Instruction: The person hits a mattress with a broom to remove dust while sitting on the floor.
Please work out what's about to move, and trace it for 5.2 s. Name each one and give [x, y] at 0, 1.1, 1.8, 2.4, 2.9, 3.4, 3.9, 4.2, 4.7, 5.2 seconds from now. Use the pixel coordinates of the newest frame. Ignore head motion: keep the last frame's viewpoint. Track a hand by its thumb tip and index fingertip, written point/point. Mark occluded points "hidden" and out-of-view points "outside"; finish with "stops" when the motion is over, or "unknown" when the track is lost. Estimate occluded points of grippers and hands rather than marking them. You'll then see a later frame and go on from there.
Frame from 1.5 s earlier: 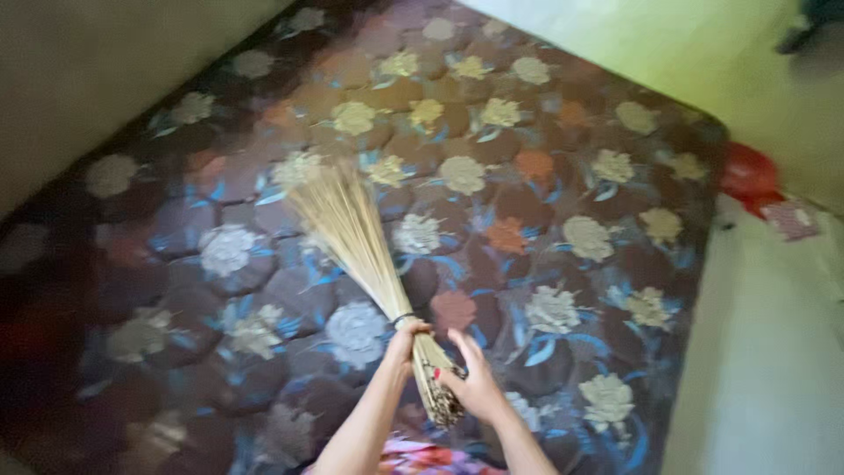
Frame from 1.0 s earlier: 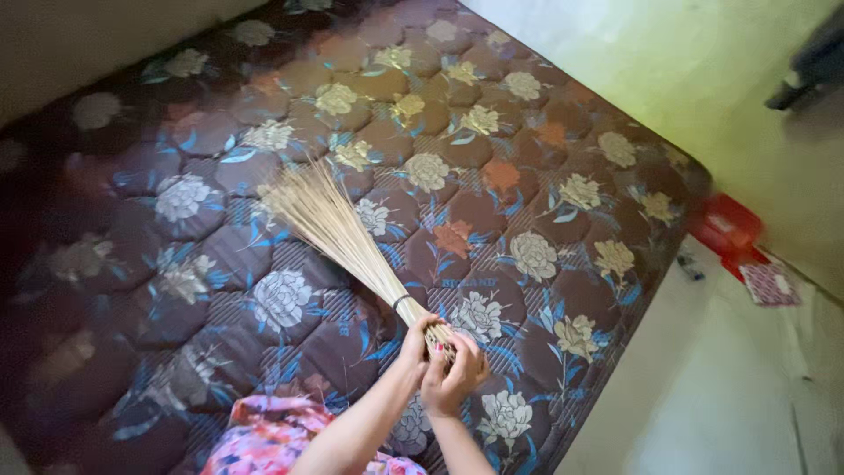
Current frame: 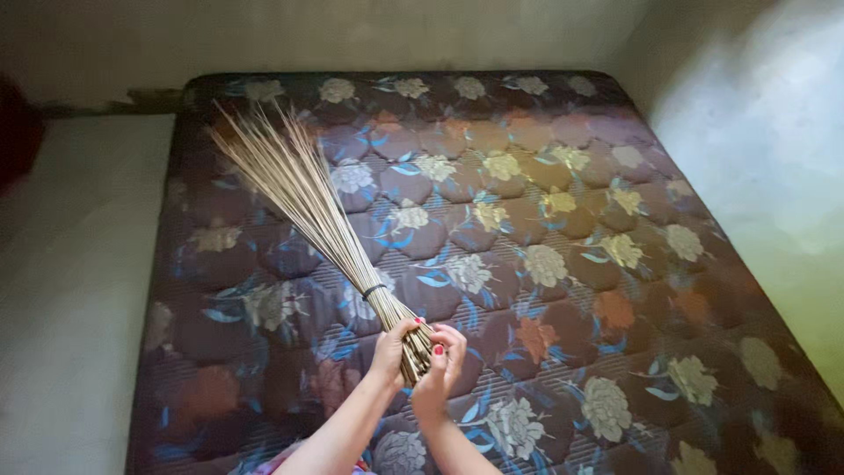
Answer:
straw stick broom: [335, 243] [287, 290] [361, 385] outside [291, 419] [126, 447] outside outside outside [475, 464]
left hand: [413, 322]/[419, 323] [305, 408]/[295, 379] outside outside outside outside outside outside outside outside
right hand: [437, 351]/[434, 338] [320, 406]/[323, 395] [322, 470]/[338, 460] outside outside/[311, 469] outside outside outside outside outside

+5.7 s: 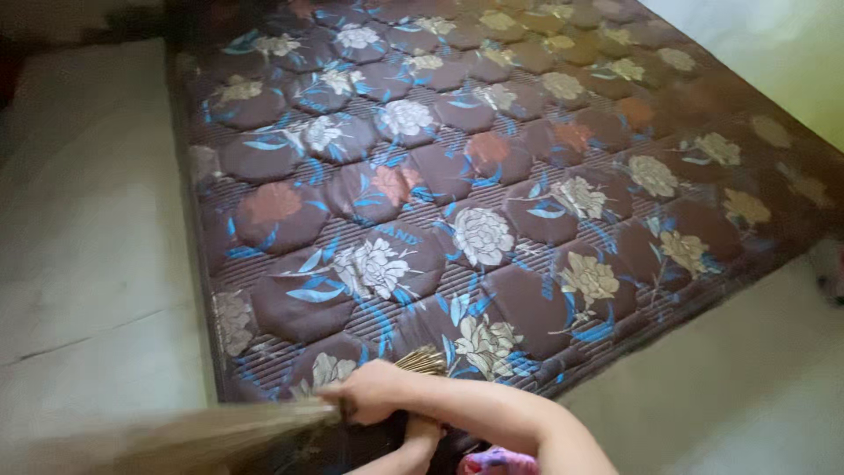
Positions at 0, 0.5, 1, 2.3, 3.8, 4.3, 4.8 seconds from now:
straw stick broom: [244, 425] [556, 312] [481, 242] [616, 176] [515, 158] [569, 159] [565, 232]
left hand: [450, 404]/[443, 391] [513, 432]/[510, 421] [480, 321]/[472, 304] [487, 315]/[468, 290] [435, 314]/[410, 299] [445, 314]/[429, 301] [458, 318]/[439, 306]
right hand: [352, 423]/[315, 395] [596, 406]/[612, 385] [484, 315]/[500, 293] [527, 260]/[566, 250] [504, 260]/[523, 243] [529, 266]/[546, 262] [557, 302]/[574, 297]

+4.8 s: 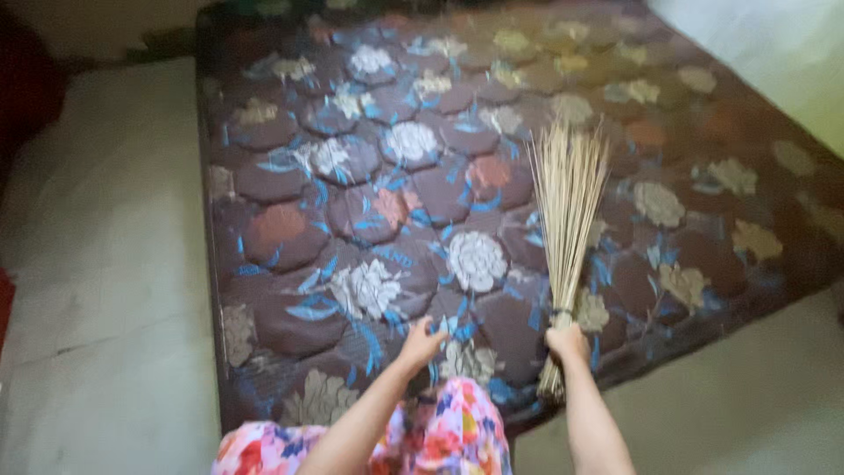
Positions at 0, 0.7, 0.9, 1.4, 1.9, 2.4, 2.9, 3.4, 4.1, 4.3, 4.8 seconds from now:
straw stick broom: [564, 257] [372, 234] [351, 267] [257, 223] [514, 248] [716, 258] [327, 207] [559, 180] [552, 163] [415, 207] [730, 318]
left hand: [447, 339]/[432, 324] [455, 301]/[437, 298] [434, 298]/[432, 302] [414, 324]/[419, 328] [429, 337]/[419, 325] [451, 336]/[444, 325] [461, 358]/[439, 324] [473, 367]/[443, 340] [461, 363]/[445, 335] [456, 359]/[441, 337] [445, 358]/[433, 349]
right hand: [551, 329]/[570, 324] [465, 365]/[473, 319] [449, 351]/[460, 331] [420, 373]/[414, 329] [560, 340]/[574, 325] [638, 315]/[660, 329] [440, 296]/[443, 266] [560, 244]/[569, 243] [543, 260]/[543, 255] [499, 308]/[502, 289] [709, 387]/[733, 398]

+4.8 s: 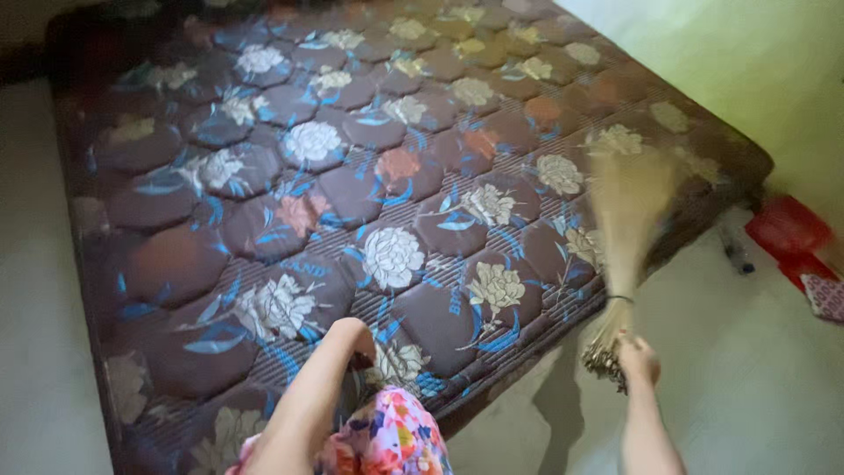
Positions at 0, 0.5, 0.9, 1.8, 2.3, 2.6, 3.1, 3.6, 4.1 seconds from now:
straw stick broom: [622, 261] [616, 197] [548, 154] [250, 162] [317, 130] [581, 131] [619, 116] [397, 147] [639, 195]
left hand: [384, 346]/[373, 341] [361, 360]/[349, 361] [384, 330]/[376, 314] [334, 227]/[324, 228] [387, 210]/[374, 206] [417, 232]/[407, 226] [450, 215]/[442, 208] [425, 263]/[406, 257] [415, 310]/[393, 303]
right hand: [613, 324]/[634, 330] [600, 281]/[605, 273] [561, 250]/[572, 235] [341, 249]/[347, 213] [386, 172]/[387, 168] [570, 165]/[575, 167] [572, 178]/[589, 175] [445, 213]/[443, 202] [598, 223]/[622, 225]

